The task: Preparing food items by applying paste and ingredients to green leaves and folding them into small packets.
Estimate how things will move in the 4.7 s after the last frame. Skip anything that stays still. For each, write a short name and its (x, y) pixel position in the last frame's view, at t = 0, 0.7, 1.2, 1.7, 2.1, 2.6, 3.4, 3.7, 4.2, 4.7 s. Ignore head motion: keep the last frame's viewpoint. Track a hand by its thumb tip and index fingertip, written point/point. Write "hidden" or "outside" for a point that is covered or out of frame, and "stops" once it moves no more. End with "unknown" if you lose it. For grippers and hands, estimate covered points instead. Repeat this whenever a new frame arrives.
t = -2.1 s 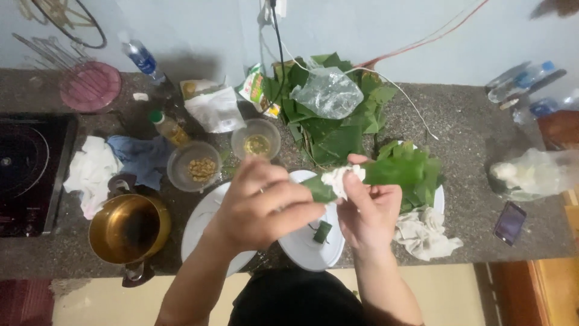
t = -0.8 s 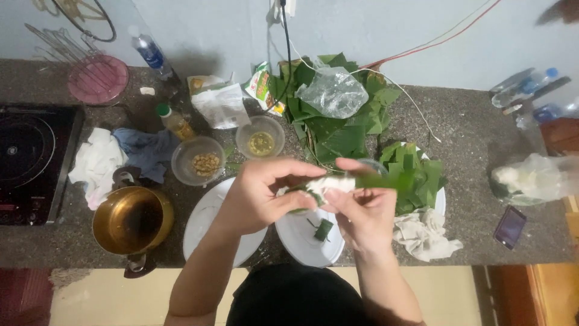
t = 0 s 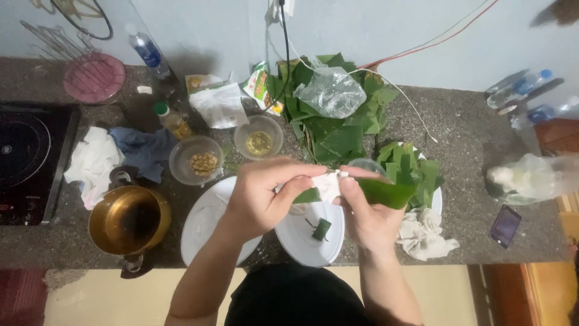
banana leaf strip with white dough: (348, 189) (406, 179) (390, 193) (341, 204) (260, 204) (208, 218) (330, 215) (361, 210) (411, 218) (416, 223)
left hand: (313, 178)/(325, 169) (378, 169)/(375, 154) (336, 208)/(352, 174) (310, 196)/(319, 197) (220, 222)/(216, 209) (181, 229)/(172, 200) (294, 222)/(299, 212) (334, 201)/(342, 187) (367, 231)/(383, 193) (380, 216)/(391, 200)
right hand: (340, 175)/(343, 166) (417, 182)/(411, 158) (387, 190)/(383, 172) (353, 191)/(336, 178) (291, 188)/(260, 185) (220, 215)/(214, 192) (324, 208)/(323, 193) (349, 211)/(356, 194) (410, 216)/(408, 201) (391, 232)/(406, 210)

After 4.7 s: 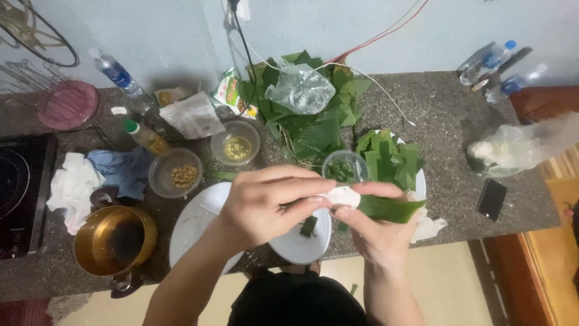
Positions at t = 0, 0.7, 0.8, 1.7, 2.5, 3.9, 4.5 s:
banana leaf strip with white dough: (362, 203) (360, 203) (361, 204) (344, 209) (357, 209) (305, 190) (278, 189)
left hand: (326, 200)/(332, 183) (314, 194)/(325, 183) (315, 200)/(325, 185) (318, 191)/(325, 184) (329, 213)/(338, 192) (263, 182)/(279, 169) (182, 203)/(181, 183)
right hand: (344, 215)/(354, 192) (338, 212)/(353, 190) (338, 209)/(353, 192) (326, 210)/(342, 199) (341, 206)/(355, 199) (357, 167)/(324, 169) (294, 174)/(275, 170)

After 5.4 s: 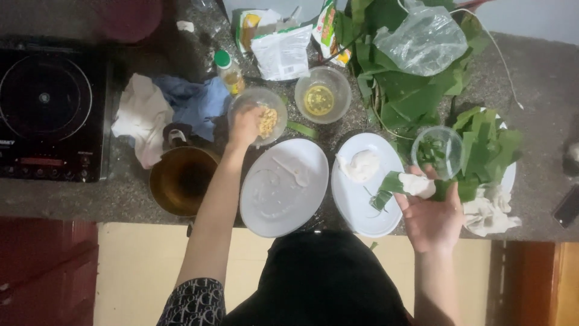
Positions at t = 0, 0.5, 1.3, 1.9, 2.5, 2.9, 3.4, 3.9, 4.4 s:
banana leaf strip with white dough: (428, 187) (431, 197) (467, 235) (474, 248) (474, 240) (545, 236) (465, 214) (435, 202) (454, 200)
pinch of peanuts: hidden hidden hidden (245, 116) (232, 108) (247, 111) (272, 114) (307, 120) hidden
left hand: (258, 122)/(262, 114) (256, 127)/(259, 124) (255, 129)/(253, 116) (243, 118)/(244, 110) (235, 120)/(228, 105) (208, 116)/(204, 114) (228, 114)/(228, 113) (314, 117)/(313, 101) (458, 221)/(461, 221)
right hand: (455, 183)/(429, 169) (463, 194)/(433, 179) (550, 252)/(479, 215) (555, 260)/(484, 222) (551, 252)/(485, 217) outside/(565, 212) (512, 211)/(471, 188) (475, 194)/(440, 172) (455, 195)/(423, 169)

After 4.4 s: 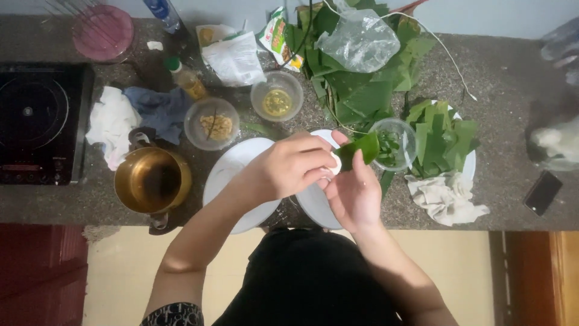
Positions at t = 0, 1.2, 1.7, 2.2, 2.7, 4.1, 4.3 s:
banana leaf strip with white dough: (347, 156) (324, 155) (333, 163) (339, 162) (362, 158) (383, 170) (383, 172)
pinch of peanuts: hidden (323, 154) (330, 162) (335, 161) (343, 158) hidden hidden
left hand: (336, 167)/(338, 166) (216, 136)/(217, 132) (213, 143)/(213, 138) (219, 109)/(218, 104) (335, 153)/(336, 163) (365, 182)/(372, 168) (367, 180)/(373, 160)
right hand: (358, 156)/(334, 138) (330, 154)/(326, 127) (339, 164)/(332, 134) (343, 164)/(342, 138) (350, 161)/(357, 131) (369, 194)/(368, 149) (362, 192)/(369, 143)

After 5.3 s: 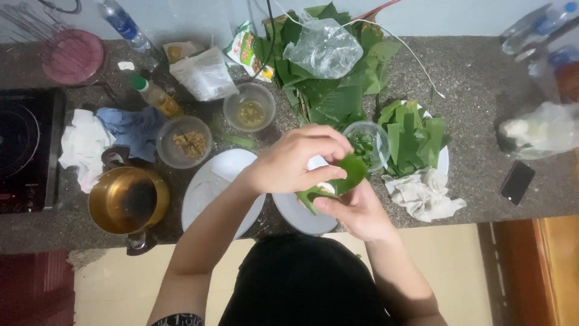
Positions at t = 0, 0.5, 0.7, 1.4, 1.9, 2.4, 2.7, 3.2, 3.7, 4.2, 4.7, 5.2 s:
banana leaf strip with white dough: (333, 183) (334, 180) (335, 176) (346, 182) (337, 188) (334, 182) (332, 183) (331, 187) (326, 182) (363, 176) (386, 184) (384, 188)
left hand: (342, 173)/(344, 166) (323, 177)/(327, 180) (324, 184)/(333, 176) (330, 192)/(318, 162) (323, 192)/(324, 182) (322, 185)/(324, 177) (324, 190)/(328, 162) (322, 194)/(331, 169) (314, 185)/(321, 156) (296, 177)/(301, 170) (312, 189)/(308, 196) (313, 193)/(311, 192)
right hand: (317, 201)/(312, 168) (339, 195)/(331, 145) (340, 190)/(330, 139) (341, 188)/(354, 140) (332, 196)/(335, 175) (328, 186)/(332, 170) (328, 190)/(336, 170) (328, 188)/(332, 170) (323, 180)/(326, 165) (367, 172)/(362, 170) (381, 190)/(384, 188) (375, 187)/(381, 181)

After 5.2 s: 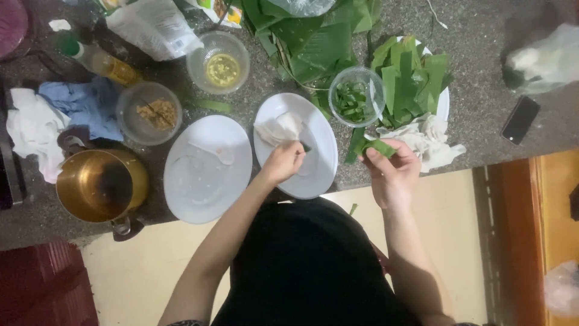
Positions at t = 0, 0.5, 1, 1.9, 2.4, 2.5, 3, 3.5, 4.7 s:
banana leaf strip with white dough: (378, 149) (398, 143) (454, 174) (470, 162) (468, 164) (468, 163) (468, 153) (448, 157) (380, 137)
thin green leaf tie: hidden hidden hidden hidden hidden hidden (364, 95) (363, 92) (392, 90)
left hand: (302, 155)/(299, 154) (303, 160)/(301, 158) (332, 129)/(335, 127) (356, 95)/(367, 93) (345, 108)/(360, 98) (350, 115)/(362, 114) (366, 94)/(364, 91) (364, 86)/(362, 74) (411, 98)/(410, 87)
right hand: (367, 149)/(375, 141) (390, 143)/(399, 137) (448, 174)/(459, 170) (464, 164)/(478, 158) (461, 165)/(475, 160) (461, 165)/(474, 160) (459, 155)/(475, 148) (436, 160)/(454, 151) (369, 143)/(387, 116)

